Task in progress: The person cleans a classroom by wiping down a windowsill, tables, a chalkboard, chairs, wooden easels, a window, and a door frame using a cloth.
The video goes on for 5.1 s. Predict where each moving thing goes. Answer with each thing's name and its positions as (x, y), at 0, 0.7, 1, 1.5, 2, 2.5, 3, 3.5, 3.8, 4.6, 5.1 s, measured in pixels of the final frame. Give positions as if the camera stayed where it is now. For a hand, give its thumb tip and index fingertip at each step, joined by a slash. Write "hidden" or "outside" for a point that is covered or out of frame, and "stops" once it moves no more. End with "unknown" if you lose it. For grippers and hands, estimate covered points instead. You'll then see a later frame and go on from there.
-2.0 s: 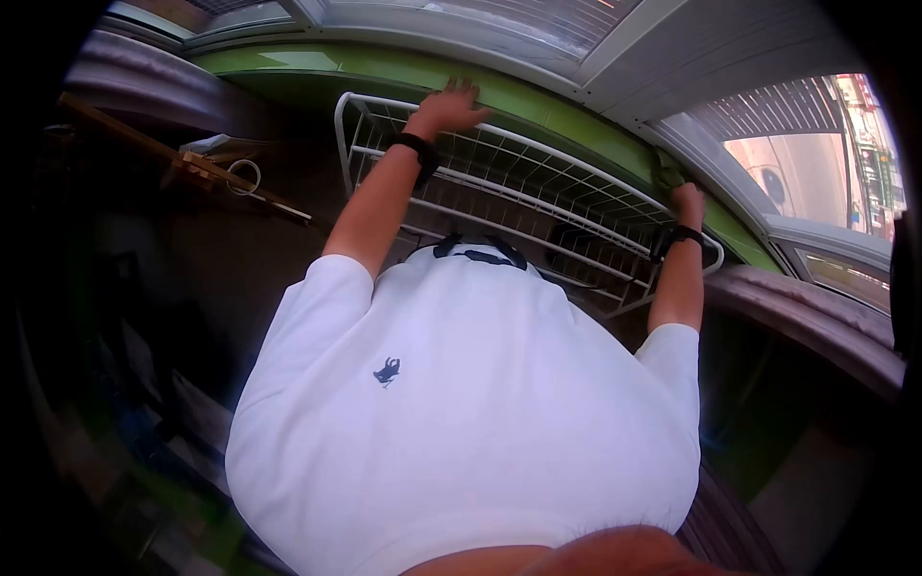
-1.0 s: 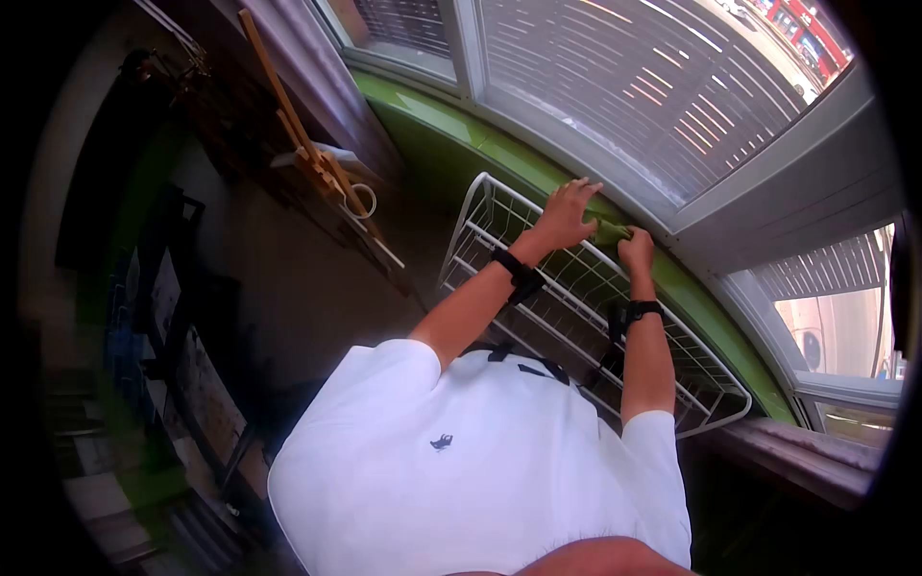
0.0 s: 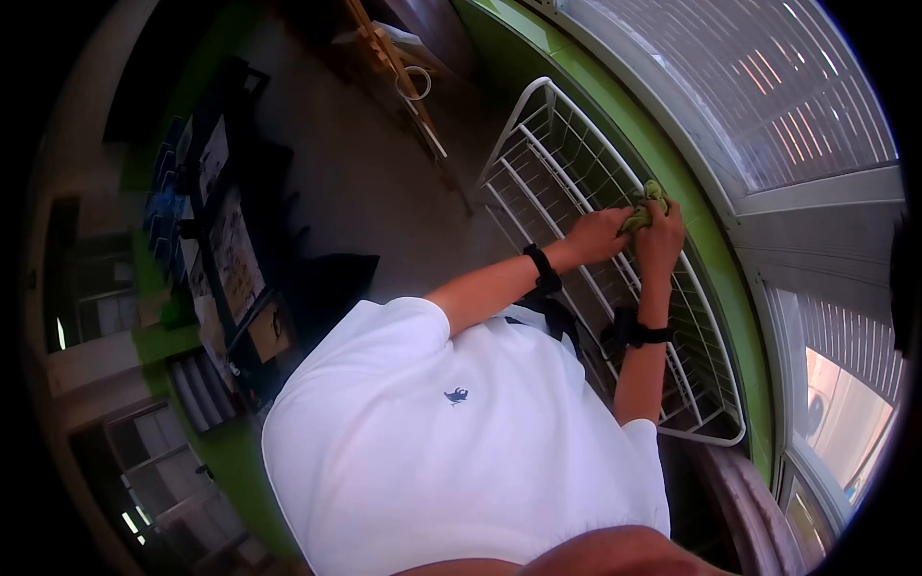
green cleaning cloth: (644, 209) (486, 183) (337, 197) (284, 253) (249, 224) (238, 231) (250, 225) (236, 232) (235, 217) (238, 221) (232, 200)
left hand: (629, 234)/(627, 219) (437, 205)/(445, 194) (287, 217)/(296, 212) (264, 282)/(274, 277) (260, 230)/(254, 227) (237, 227)/(241, 232) (250, 251)/(253, 254) (238, 239)/(240, 240) (240, 213)/(234, 216) (241, 218)/(247, 222) (236, 211)/(236, 213)
right hand: (650, 221)/(646, 202) (504, 170)/(509, 146) (390, 199)/(391, 186) (287, 231)/(291, 224) (232, 238)/(233, 231) (230, 208)/(229, 205) (250, 211)/(250, 211) (230, 231)/(238, 227) (234, 209)/(241, 204) (230, 221)/(233, 223) (225, 191)/(229, 191)

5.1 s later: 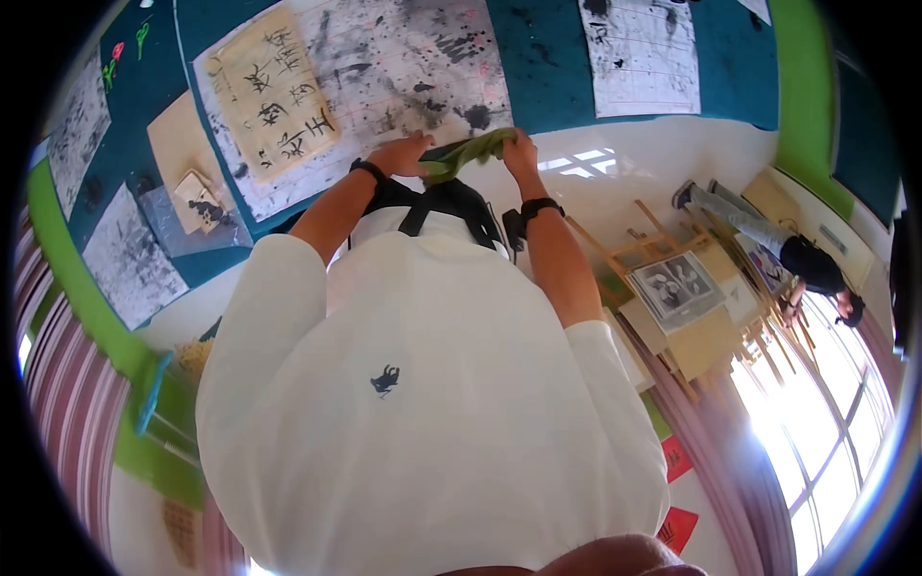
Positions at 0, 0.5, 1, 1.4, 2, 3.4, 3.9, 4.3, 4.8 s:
green cleaning cloth: (467, 151) (374, 141) (504, 148) (618, 150) (644, 104) (655, 94) (661, 95) (714, 105) (710, 110)
left hand: (426, 172)/(430, 146) (373, 142)/(376, 144) (483, 133)/(489, 125) (611, 157)/(612, 147) (611, 128)/(619, 111) (648, 111)/(645, 105) (650, 109)/(640, 99) (655, 121)/(634, 100) (665, 111)/(658, 98)
right hand: (505, 136)/(506, 130) (379, 142)/(376, 130) (520, 158)/(511, 155) (609, 148)/(595, 145) (650, 110)/(657, 105) (657, 108)/(649, 98) (669, 113)/(662, 105) (712, 119)/(708, 107) (710, 121)/(705, 112)

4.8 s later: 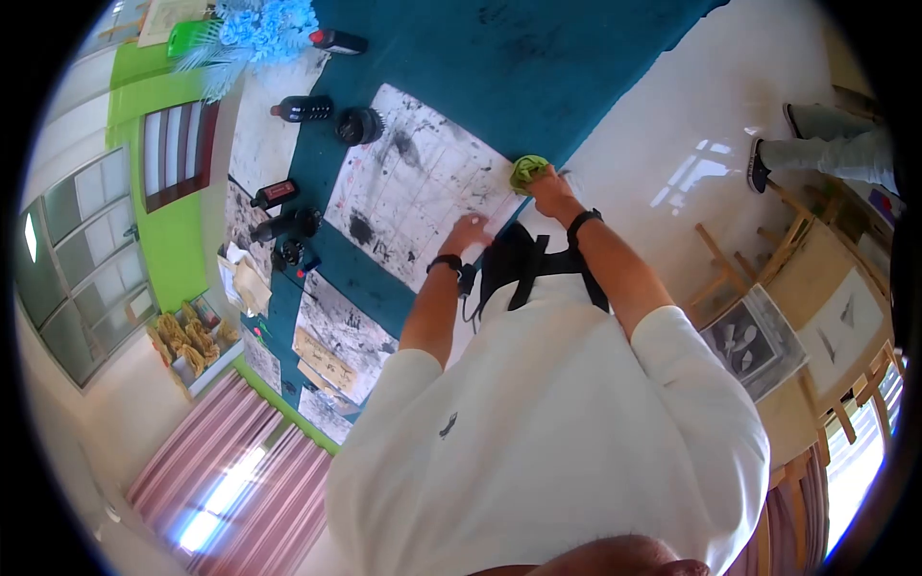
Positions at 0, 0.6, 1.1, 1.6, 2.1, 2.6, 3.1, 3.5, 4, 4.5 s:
green cleaning cloth: (529, 173) (593, 90) (621, 84) (592, 44) outside outside outside (606, 24) (569, 43) (613, 22)
left hand: (489, 237)/(482, 224) (549, 167)/(532, 148) (566, 121)/(554, 83) (580, 85)/(554, 41) (613, 17)/outside (694, 25)/(669, 0) (672, 17)/outside (613, 37)/(598, 32) (584, 49)/(560, 51) (657, 26)/(649, 14)
right hand: (536, 193)/(527, 183) (601, 118)/(592, 100) (628, 109)/(616, 91) (608, 55)/(593, 42) (650, 4)/outside outside (682, 11)/(670, 0) (652, 7)/outside (696, 9)/outside (703, 14)/(678, 4)

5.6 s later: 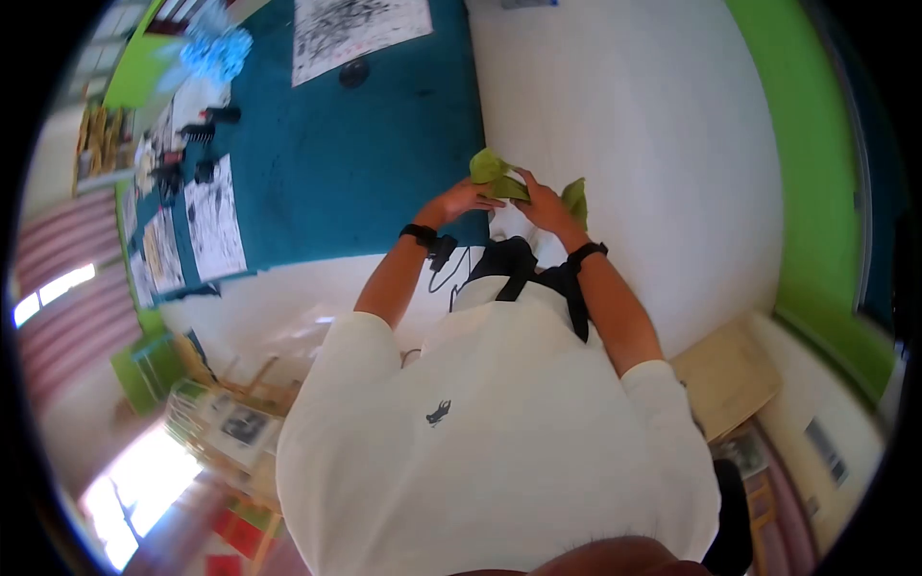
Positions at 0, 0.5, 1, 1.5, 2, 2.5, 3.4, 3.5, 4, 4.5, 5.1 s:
green cleaning cloth: (504, 179) (438, 203) (431, 93) (426, 166) (422, 61) outside outside outside outside outside hidden
left hand: (494, 178)/(503, 181) (420, 202)/(429, 198) (446, 102)/(430, 93) (435, 178)/(423, 167) (439, 56)/(421, 59) outside outside outside outside outside outside
right hand: (513, 204)/(515, 175) (482, 196)/(474, 179) (461, 98)/(445, 85) (443, 149)/(426, 153) (438, 37)/(429, 40) outside outside outside outside unknown

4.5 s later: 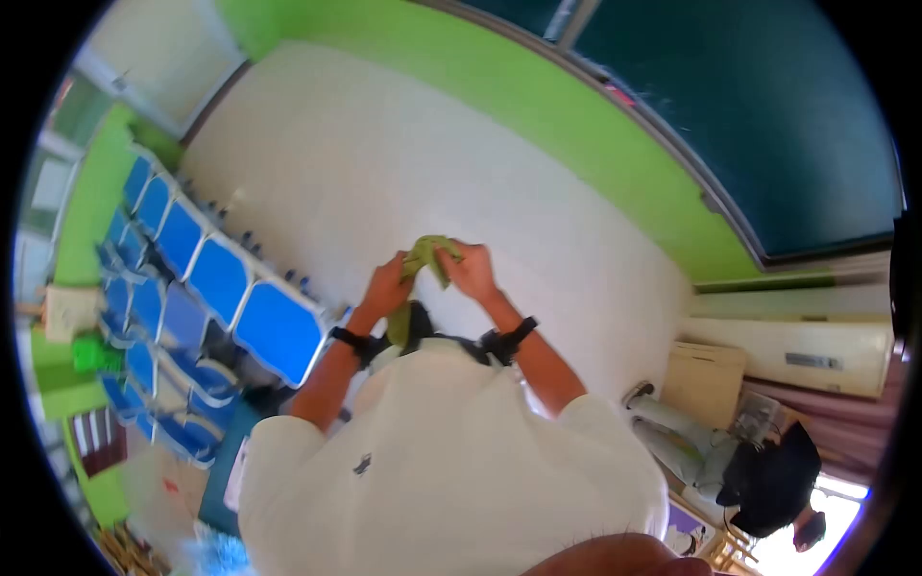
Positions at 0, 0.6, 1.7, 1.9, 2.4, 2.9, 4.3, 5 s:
green cleaning cloth: (425, 259) (550, 130) (694, 131) (679, 125) (669, 107) (619, 32) outside outside
red and black chalkboard eraser: (619, 95) (619, 95) (619, 95) (619, 95) (619, 95) (619, 95) (620, 75) (647, 157)
left hand: (415, 276)/(412, 260) (510, 145)/(515, 145) outside outside outside (608, 38)/(619, 21) outside outside
right hand: (441, 247)/(441, 248) (577, 114)/(582, 109) (700, 128)/(704, 134) (684, 120)/(687, 128) (673, 104)/(680, 114) (619, 32)/(620, 33) (618, 78)/(639, 83) (655, 160)/(654, 168)

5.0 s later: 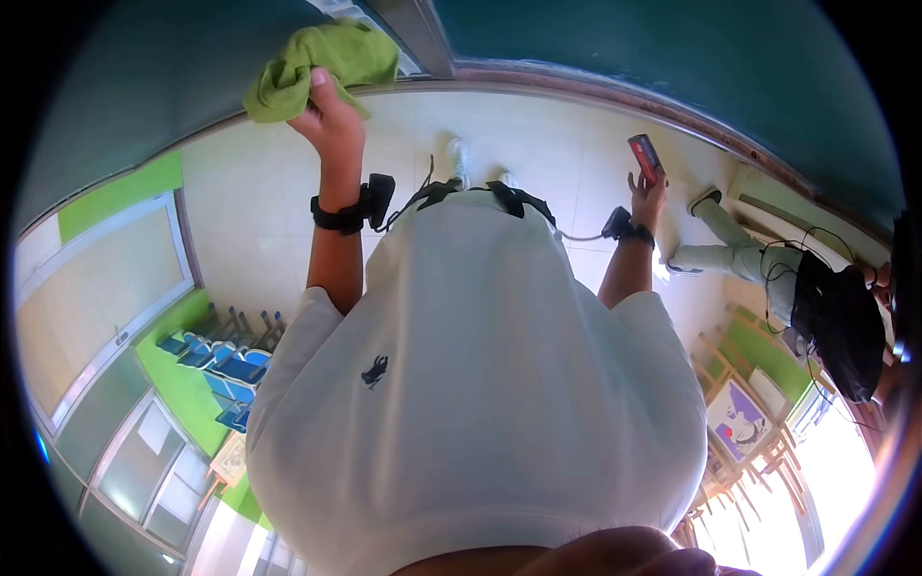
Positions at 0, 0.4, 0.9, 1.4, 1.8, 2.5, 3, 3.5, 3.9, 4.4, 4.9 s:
green cleaning cloth: (320, 69) (343, 40) (349, 41) (349, 39) (349, 36) (348, 35) (371, 39) (384, 80) (363, 68) (159, 91) (193, 97)
red and black chalkboard eraser: (645, 158) (657, 145) (655, 128) (666, 131) (696, 162) (681, 132) (688, 138) (645, 115) (627, 111) (577, 84) (526, 81)
left hand: (319, 71)/(312, 54) (359, 41)/(344, 27) (366, 34)/(357, 22) (363, 28)/(355, 12) (362, 22)/(352, 6) (367, 26)/(355, 12) (381, 21)/(341, 11) (404, 77)/(377, 85) (349, 89)/(363, 59) (170, 87)/(137, 91) (206, 105)/(176, 97)
right hand: (658, 169)/(659, 172) (668, 153)/(667, 156) (671, 132)/(673, 138) (676, 132)/(680, 144) (700, 154)/(710, 168) (674, 125)/(691, 132) (684, 120)/(700, 141) (645, 98)/(662, 124) (629, 97)/(644, 118) (591, 75)/(608, 91) (526, 80)/(529, 83)

